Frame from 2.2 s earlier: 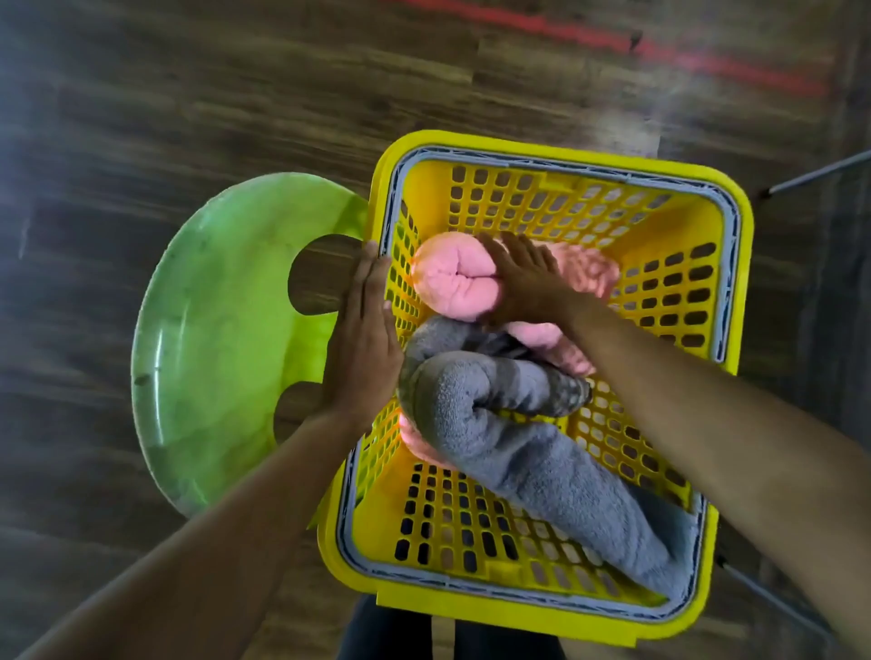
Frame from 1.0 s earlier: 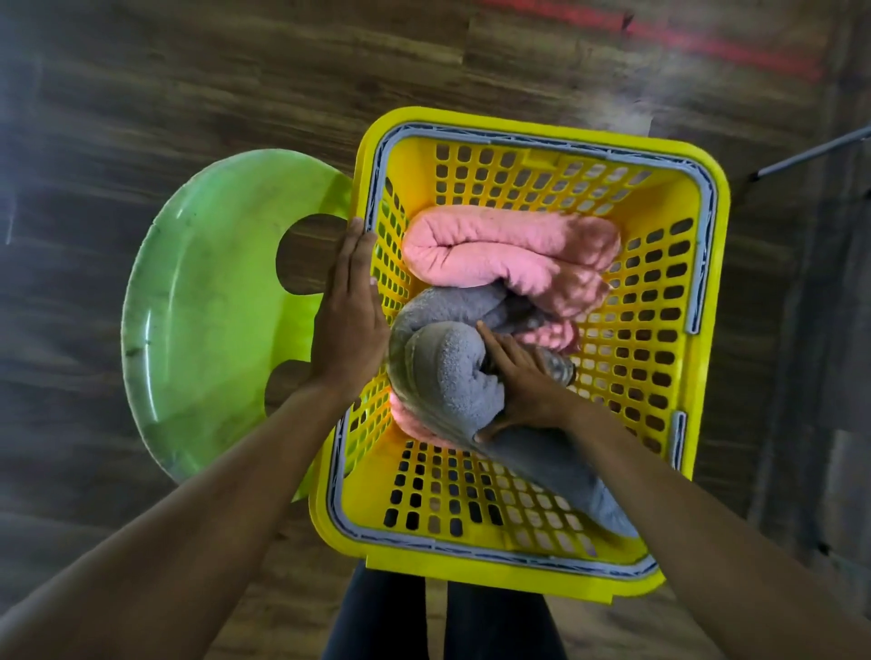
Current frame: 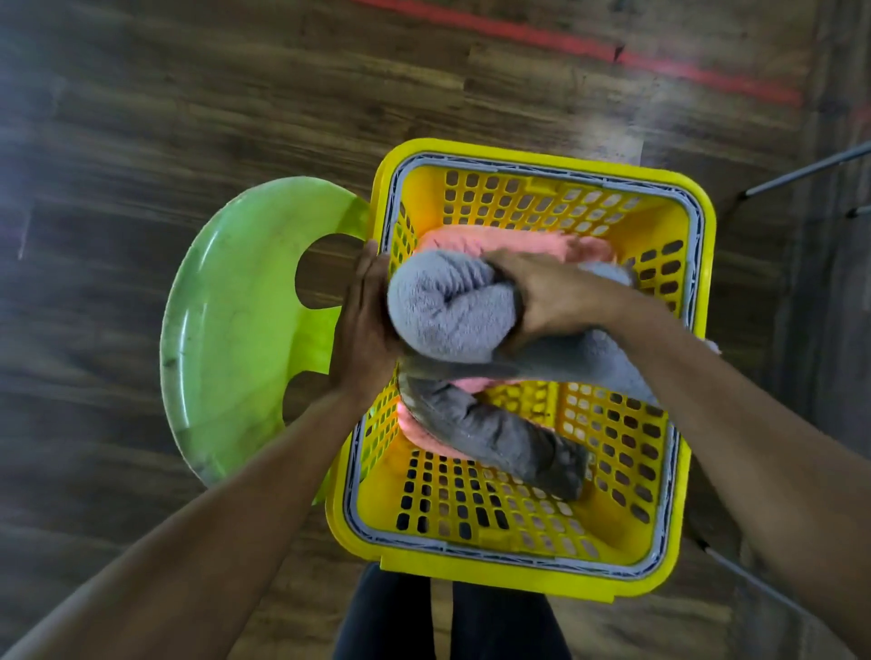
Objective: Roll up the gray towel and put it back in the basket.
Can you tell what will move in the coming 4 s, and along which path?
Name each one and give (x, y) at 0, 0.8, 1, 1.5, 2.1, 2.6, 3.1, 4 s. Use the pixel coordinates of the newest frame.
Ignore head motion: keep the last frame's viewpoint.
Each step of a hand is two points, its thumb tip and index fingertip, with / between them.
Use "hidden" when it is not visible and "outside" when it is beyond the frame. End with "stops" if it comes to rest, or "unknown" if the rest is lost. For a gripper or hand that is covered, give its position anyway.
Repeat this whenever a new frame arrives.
rolled gray towel: (510, 313) (539, 344) (545, 284) (513, 258) (515, 271) stops
rolled gray towel: (462, 319) (462, 319) (462, 319) (462, 319) (468, 347) (462, 344) (467, 356) (482, 382)
left hand: (400, 297)/(389, 255) (383, 289)/(388, 250) stops
right hand: (495, 356)/(480, 260) (524, 344)/(528, 312) (523, 295)/(540, 240) (483, 275)/(489, 215) (484, 362)/(472, 325) (483, 383)/(462, 306) (496, 386)/(460, 312) (482, 413)/(482, 345)

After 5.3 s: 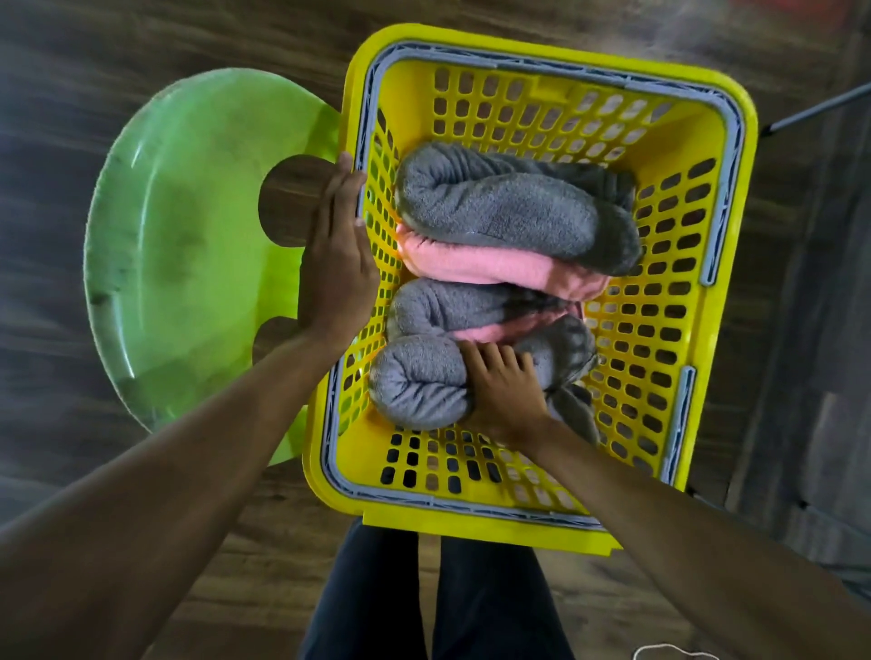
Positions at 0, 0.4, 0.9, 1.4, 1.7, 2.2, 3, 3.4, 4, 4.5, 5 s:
rolled gray towel: (470, 381) (520, 239) (519, 194) (525, 206) (525, 206) (525, 206) (525, 206) (525, 206) (525, 206) (525, 206) (514, 206)
rolled gray towel: (456, 306) (456, 306) (456, 306) (466, 360) (464, 363) (483, 375) (475, 351) (474, 336) (481, 351) (487, 359) (487, 359)
right hand: (450, 428)/(470, 347) (490, 291)/(532, 185) (489, 221)/(512, 141) (452, 321)/(475, 294) (446, 337)/(489, 279) (472, 362)/(485, 308) (463, 376)/(486, 325) (459, 352)/(494, 314) (476, 381)/(485, 319) (466, 330)/(493, 261) (501, 246)/(517, 152)

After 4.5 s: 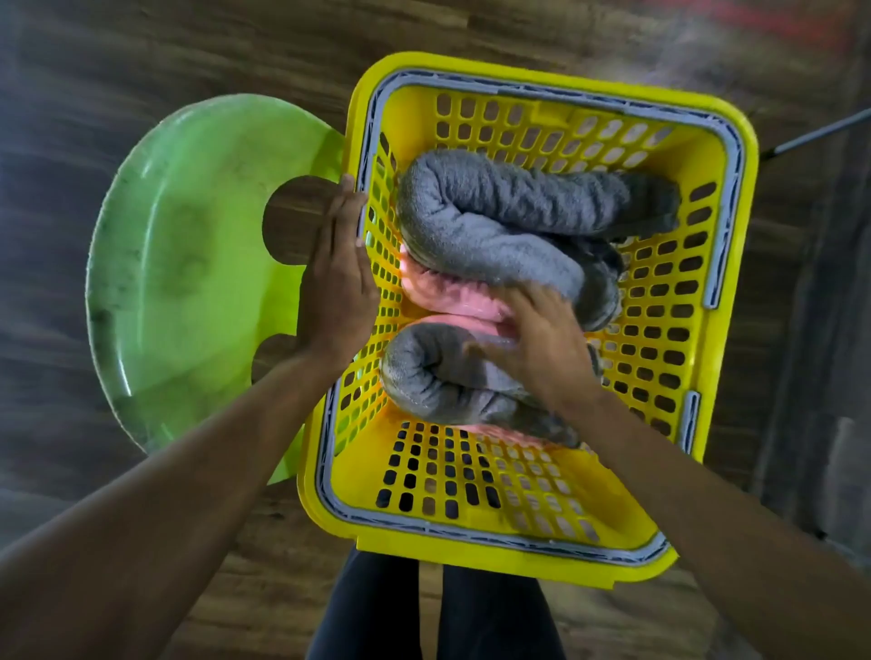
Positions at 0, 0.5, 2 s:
rolled gray towel: (524, 229) (514, 227) (494, 400)
right hand: (464, 350)/(492, 281) (501, 266)/(517, 174) (479, 397)/(491, 336)

